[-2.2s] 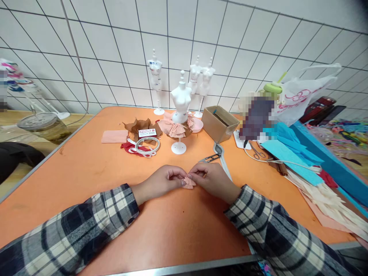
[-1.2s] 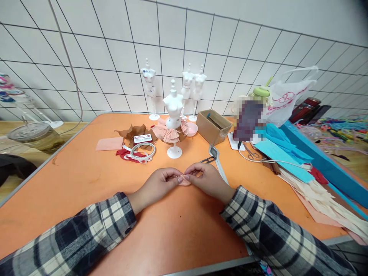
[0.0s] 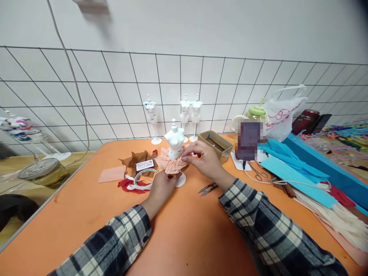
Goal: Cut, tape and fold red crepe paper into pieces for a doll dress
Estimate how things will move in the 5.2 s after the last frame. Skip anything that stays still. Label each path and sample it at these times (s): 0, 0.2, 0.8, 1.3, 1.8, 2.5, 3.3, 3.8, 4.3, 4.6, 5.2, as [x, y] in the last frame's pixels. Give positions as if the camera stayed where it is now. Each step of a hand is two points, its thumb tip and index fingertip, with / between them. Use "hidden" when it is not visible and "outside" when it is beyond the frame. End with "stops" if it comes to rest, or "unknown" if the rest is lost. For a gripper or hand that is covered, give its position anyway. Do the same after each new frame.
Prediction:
white mini mannequin with pink paper skirt: [175, 152] [176, 151] [176, 152] [177, 152] [179, 154] [176, 155] [167, 151] [170, 153] [174, 155] [177, 154] [173, 144]
left hand: [180, 174]/[179, 173] [180, 173]/[180, 169] [179, 174]/[179, 172] [179, 174]/[180, 173] [180, 177]/[182, 177] [177, 176]/[177, 182] [170, 176]/[173, 178] [174, 175]/[179, 168] [177, 177]/[183, 166] [179, 177]/[185, 169] [180, 179]/[185, 173]
right hand: [184, 157]/[183, 157] [183, 159]/[183, 159] [182, 159]/[183, 160] [182, 160]/[181, 161] [183, 163]/[181, 161] [186, 179]/[174, 174] [193, 177]/[196, 153] [184, 189]/[180, 166] [190, 180]/[185, 160] [194, 177]/[193, 154] [193, 176]/[196, 155]

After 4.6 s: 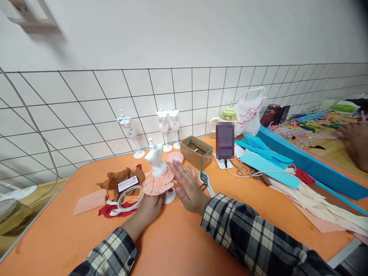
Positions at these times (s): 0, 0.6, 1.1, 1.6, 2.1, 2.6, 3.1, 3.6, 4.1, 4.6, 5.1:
white mini mannequin with pink paper skirt: [158, 168] [151, 160] [157, 161] [147, 166] [161, 155] stops
black thread snips: [204, 186] hidden hidden hidden [193, 199] [192, 197] [190, 197] [190, 213] [187, 225] [187, 223] [187, 222]
left hand: [165, 191]/[170, 180] [164, 194]/[170, 186] [167, 196]/[170, 196] [163, 190]/[161, 190] [169, 178]/[169, 181] [168, 176]/[166, 179] [169, 183]/[165, 171] [95, 213]/[101, 207] [109, 217]/[116, 205] [90, 210]/[92, 203] [96, 210]/[96, 203]
right hand: [176, 190]/[173, 166] [176, 188]/[175, 167] [172, 196]/[165, 181] [178, 199]/[168, 192] [198, 199]/[193, 200] [196, 198]/[191, 198] [194, 194]/[191, 195] [186, 212]/[190, 212] [183, 228]/[183, 225] [186, 225]/[182, 225] [186, 225]/[181, 223]

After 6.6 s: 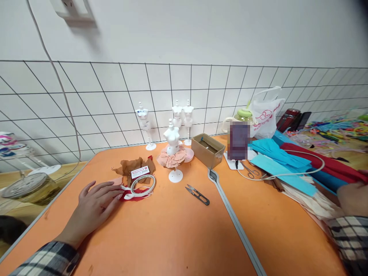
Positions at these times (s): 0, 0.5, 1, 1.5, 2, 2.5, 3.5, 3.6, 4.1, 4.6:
black thread snips: [198, 195] [198, 195] [198, 195] [194, 190] [194, 191] [195, 189] [200, 183] [199, 189] [201, 184] [196, 197]
long red crepe paper strip: hidden hidden [144, 224] [141, 210] [143, 237] [155, 218] [156, 211] [156, 211] [151, 202] [154, 218]
left hand: [120, 199]/[124, 192] outside [155, 209]/[157, 206] [146, 218]/[153, 205] [141, 244]/[144, 229] [164, 222]/[161, 209] [170, 211]/[167, 213] [168, 212]/[165, 210] [140, 197]/[143, 194] [174, 210]/[173, 210]

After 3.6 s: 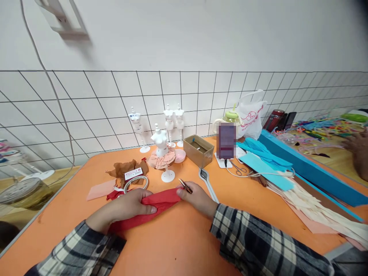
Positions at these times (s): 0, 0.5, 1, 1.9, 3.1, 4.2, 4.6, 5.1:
black thread snips: [186, 186] [188, 182] [183, 194] [172, 207] [191, 198] [177, 222] [172, 213] [170, 213]
long red crepe paper strip: [147, 210] [142, 202] [144, 217] [147, 208] [155, 219] [151, 209] [153, 210] [153, 211]
left hand: [157, 210]/[156, 208] [131, 197]/[134, 194] [162, 206]/[163, 207] [165, 199]/[160, 204] [169, 211]/[167, 220] [163, 202]/[162, 211] [164, 199]/[160, 214] [167, 211]/[167, 218]
right hand: [175, 191]/[179, 193] [180, 188]/[184, 188] [181, 205]/[176, 199] [171, 207]/[171, 219] [177, 196]/[182, 199] [171, 209]/[170, 220] stops

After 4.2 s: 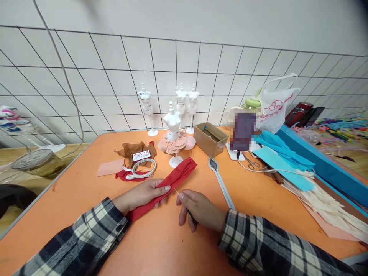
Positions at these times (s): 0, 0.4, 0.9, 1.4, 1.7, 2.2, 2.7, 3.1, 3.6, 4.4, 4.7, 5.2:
black thread snips: [185, 207] [181, 198] [179, 198] [178, 197] [178, 198] [178, 198] [179, 197] [177, 196] [178, 194] [178, 195] stops
long red crepe paper strip: [159, 192] [162, 193] [162, 195] [163, 194] [164, 194] [165, 194] [166, 197] [164, 191] [164, 191] [165, 194] [166, 196] [167, 199]
left hand: [172, 186]/[170, 194] [173, 184]/[168, 198] [177, 196]/[175, 202] [177, 193]/[174, 201] [177, 197]/[175, 204] [174, 191]/[175, 201] [176, 196]/[177, 201] [174, 188]/[173, 197] [174, 190]/[172, 197] [176, 193]/[175, 199] [177, 195]/[178, 200] [178, 198]/[178, 206]
right hand: [179, 194]/[178, 205] [179, 196]/[177, 207] [178, 196]/[177, 207] [177, 198]/[178, 207] [177, 198]/[177, 208] [176, 197]/[180, 206] [178, 196]/[180, 208] [178, 197]/[179, 206] [179, 195]/[179, 206] [179, 195]/[180, 206] [177, 196]/[180, 207] [177, 197]/[181, 214]

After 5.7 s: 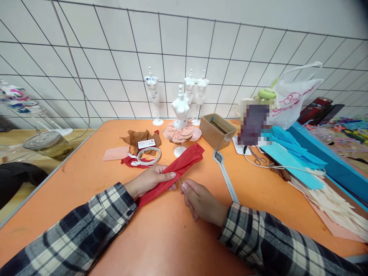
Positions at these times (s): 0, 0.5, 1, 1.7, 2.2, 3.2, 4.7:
left hand: [179, 176]/[177, 183] [179, 181]/[179, 187] [180, 181]/[180, 187] [177, 177]/[174, 183] [180, 183]/[180, 189] [181, 177]/[180, 187] [183, 182]/[180, 191]

